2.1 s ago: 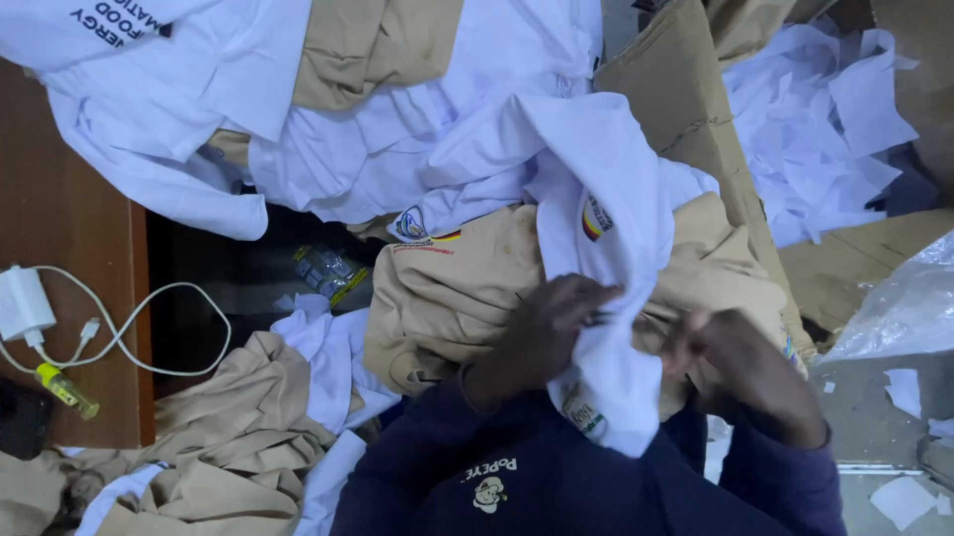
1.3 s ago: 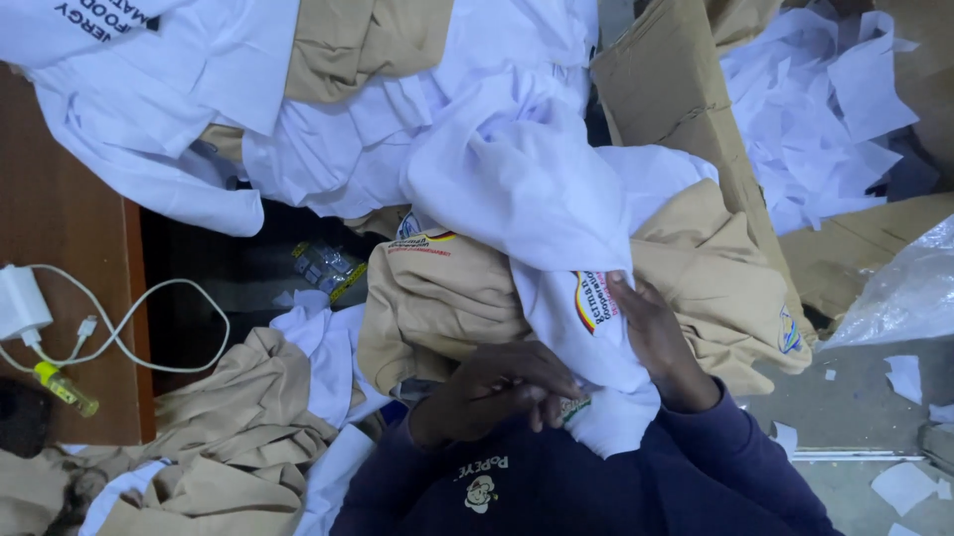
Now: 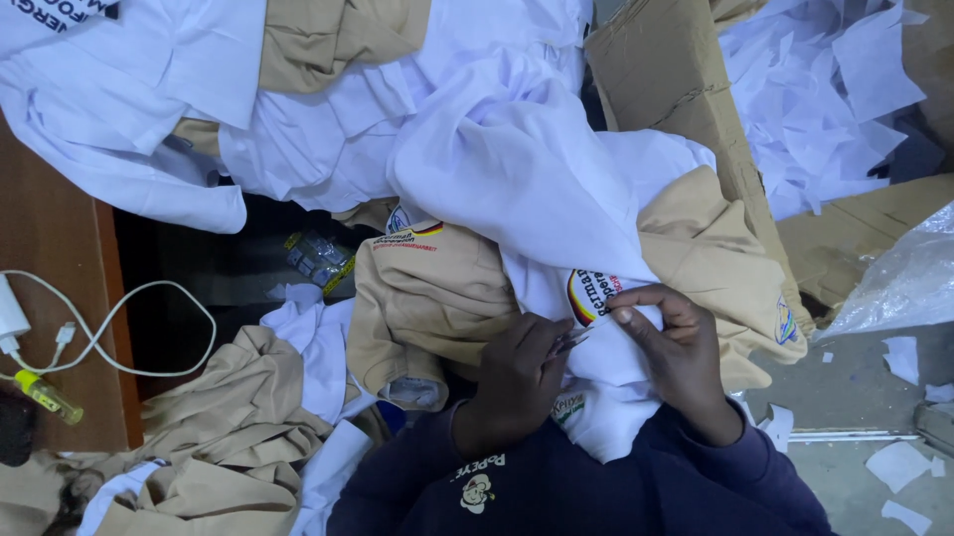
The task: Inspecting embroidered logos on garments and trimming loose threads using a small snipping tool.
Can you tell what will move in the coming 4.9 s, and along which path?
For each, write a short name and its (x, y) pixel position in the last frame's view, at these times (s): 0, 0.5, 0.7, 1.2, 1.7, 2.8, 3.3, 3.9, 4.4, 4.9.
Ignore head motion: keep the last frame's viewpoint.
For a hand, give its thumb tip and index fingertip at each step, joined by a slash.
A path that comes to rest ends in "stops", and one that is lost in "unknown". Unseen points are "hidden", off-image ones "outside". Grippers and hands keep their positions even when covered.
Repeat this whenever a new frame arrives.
small thread snips: (566, 342) (573, 350) (567, 341) (546, 335) (560, 341) (572, 329) (574, 329) (589, 319) (615, 319) (614, 317)
left hand: (564, 345)/(571, 323) (570, 342)/(573, 325) (579, 336)/(576, 335) (569, 346)/(560, 348) (582, 342)/(580, 327) (558, 340)/(568, 310) (550, 343)/(568, 314) (580, 331)/(585, 292) (601, 327)/(612, 297) (595, 328)/(611, 296)
right hand: (619, 310)/(616, 301) (600, 330)/(598, 313) (600, 328)/(597, 317) (596, 332)/(592, 323) (586, 326)/(582, 321) (612, 312)/(610, 312) (607, 313)/(605, 317) (632, 317)/(623, 318) (643, 325)/(640, 333) (635, 331)/(631, 340)

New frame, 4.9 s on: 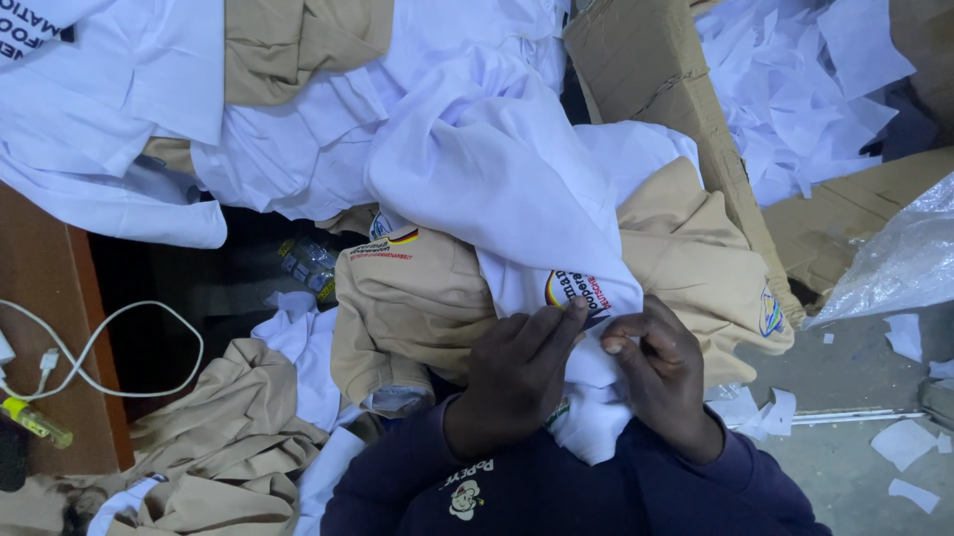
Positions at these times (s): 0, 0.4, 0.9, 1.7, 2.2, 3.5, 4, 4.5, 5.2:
white shirt with embroidered logos: (519, 201) (517, 200) (515, 203) (528, 194) (549, 190) (530, 200) (533, 197) stops
small thread snips: (587, 322) (583, 320) (581, 321) (449, 200) (514, 201) (559, 327) (557, 324) (558, 320) (544, 292)
left hand: (570, 333)/(583, 301) (559, 332)/(579, 300) (580, 336)/(580, 302) (490, 195)/(417, 140) (544, 224)/(512, 167) (557, 338)/(564, 317) (549, 331)/(560, 321) (545, 332)/(561, 321) (545, 305)/(545, 275)
right hand: (611, 334)/(608, 343) (598, 336)/(597, 343) (798, 257)/(757, 196) (592, 286)/(578, 300) (607, 266)/(575, 268) (580, 287)/(589, 307) stops

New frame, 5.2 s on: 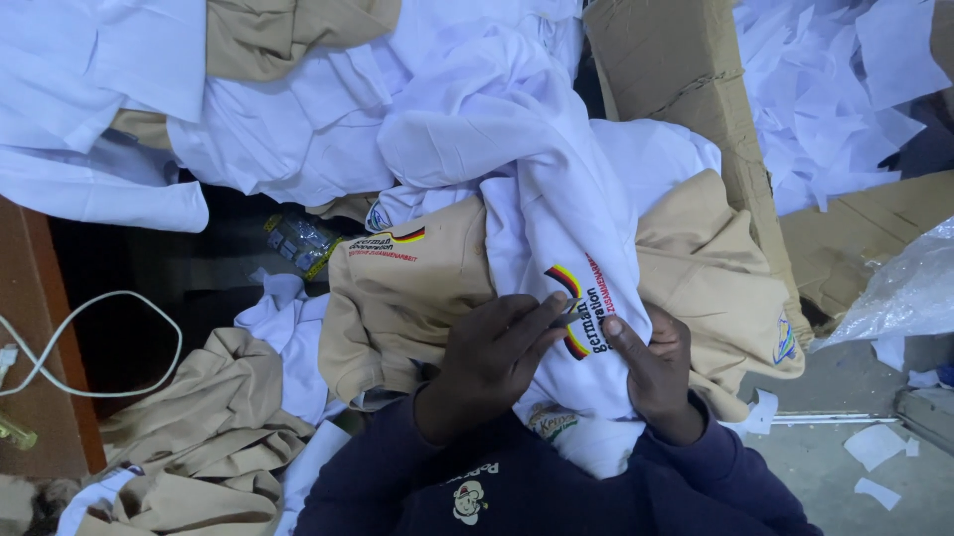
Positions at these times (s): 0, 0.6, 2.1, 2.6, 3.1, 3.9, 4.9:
small thread snips: (563, 319) (567, 305) (567, 305) (563, 307) (576, 342) (594, 332) (597, 322)
left hand: (563, 331)/(566, 300) (563, 317)/(576, 295) (561, 318)/(577, 292) (562, 317)/(572, 301) (577, 353)/(579, 312) (595, 344)/(595, 305) (589, 330)/(601, 307)
right hand: (605, 313)/(608, 335) (598, 313)/(606, 336) (593, 316)/(594, 323) (592, 325)/(598, 337) (635, 303)/(634, 316) (625, 304)/(639, 320) (620, 309)/(630, 320)

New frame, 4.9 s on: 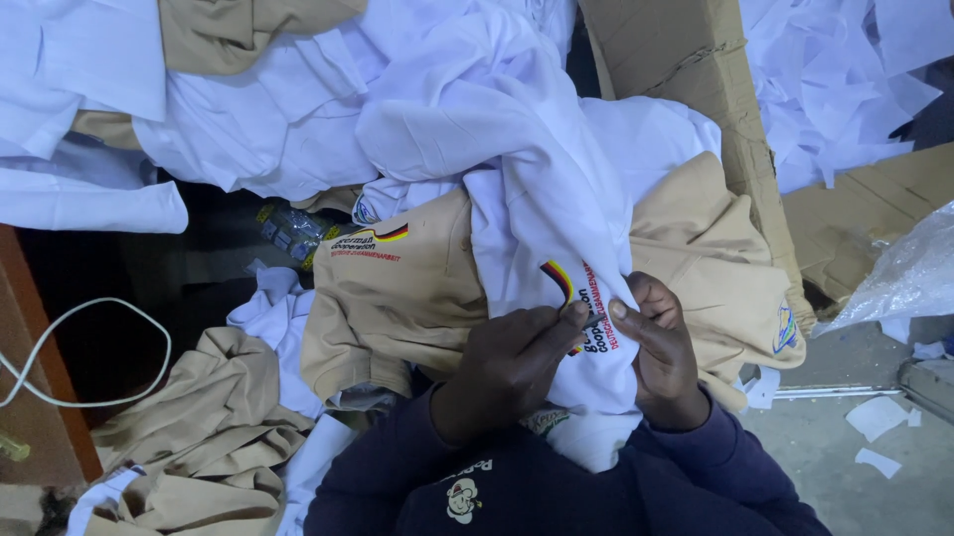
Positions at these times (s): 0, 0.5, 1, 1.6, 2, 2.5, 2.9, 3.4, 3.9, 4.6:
small thread snips: (586, 325) (581, 353) (563, 329) stops
left hand: (578, 334)/(590, 309) (580, 365)/(581, 330) (566, 342)/(559, 303) (560, 342)/(563, 300) (560, 341)/(566, 303) (572, 340)/(577, 302) (566, 337)/(574, 300) stops
right hand: (612, 306)/(623, 318) (626, 292)/(613, 292) (608, 294)/(597, 293) (607, 299)/(600, 296) (606, 300)/(598, 294) (604, 295)/(616, 314) (604, 291)/(614, 312) stops

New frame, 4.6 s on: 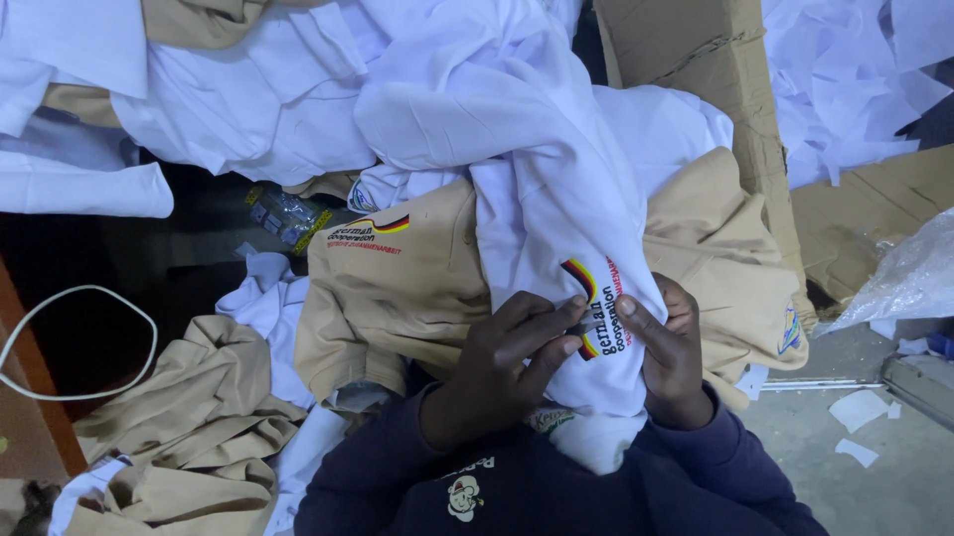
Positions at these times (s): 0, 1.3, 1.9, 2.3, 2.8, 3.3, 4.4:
white shirt with embroidered logos: (552, 191) (553, 193) (554, 192) (552, 195) (553, 197) (550, 195) (532, 189)
small thread snips: (575, 328) (580, 331) (580, 329) (580, 356) (580, 356) (583, 356) hidden
left hand: (578, 336)/(590, 299) (583, 342)/(596, 314) (576, 336)/(596, 310) (580, 370)/(584, 330) (572, 365)/(586, 330) (577, 368)/(587, 330) (474, 259)/(461, 197)
right hand: (616, 294)/(622, 310) (619, 296)/(620, 310) (618, 294)/(622, 309) (615, 320)/(619, 310) (614, 315)/(611, 306) (613, 314)/(610, 309) (650, 286)/(604, 284)

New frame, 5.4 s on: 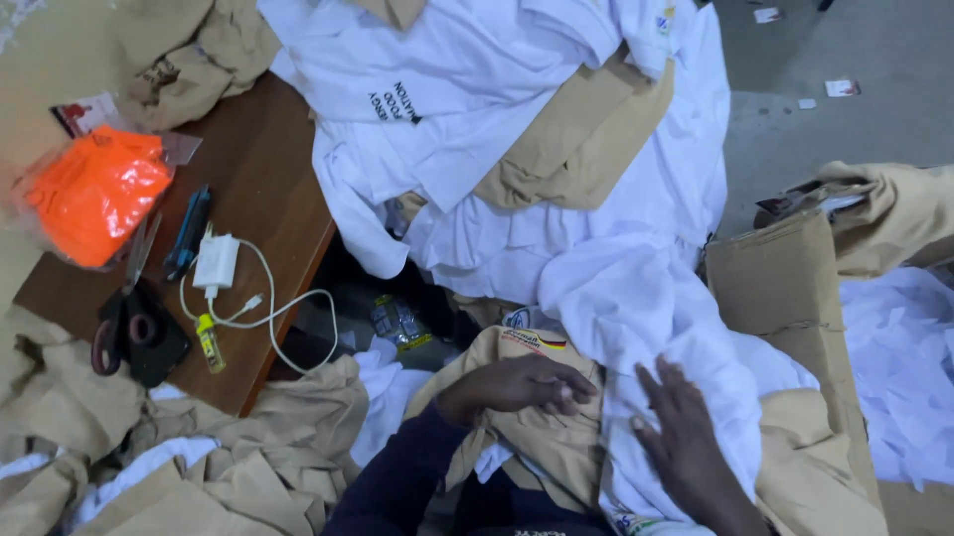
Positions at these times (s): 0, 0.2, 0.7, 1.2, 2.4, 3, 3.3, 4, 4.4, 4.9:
beige shirt with embroidered logos: (391, 10) (391, 10) outside (476, 122) (591, 386) (661, 468) (629, 425) (612, 418) (622, 409) (624, 408)
small thread snips: (558, 393) (545, 376) (513, 333) (483, 292) hidden (536, 532) (417, 378) (662, 511) (684, 499) (691, 500)
left hand: (572, 396)/(593, 394) (524, 239)/(525, 237) (437, 30)/(436, 40) (470, 304)/(477, 287) (625, 324)/(598, 307) outside (443, 368)/(441, 348) (668, 534)/(688, 485) (673, 514)/(688, 477) (683, 512)/(699, 478)
right hand: (636, 422)/(639, 369) (613, 430)/(629, 376) (617, 432)/(631, 381) (621, 433)/(631, 384) (608, 447)/(614, 460) (780, 377)/(752, 341) (709, 496)/(721, 453) (708, 464)/(691, 429) (712, 478)/(706, 468) (720, 481)/(704, 462)

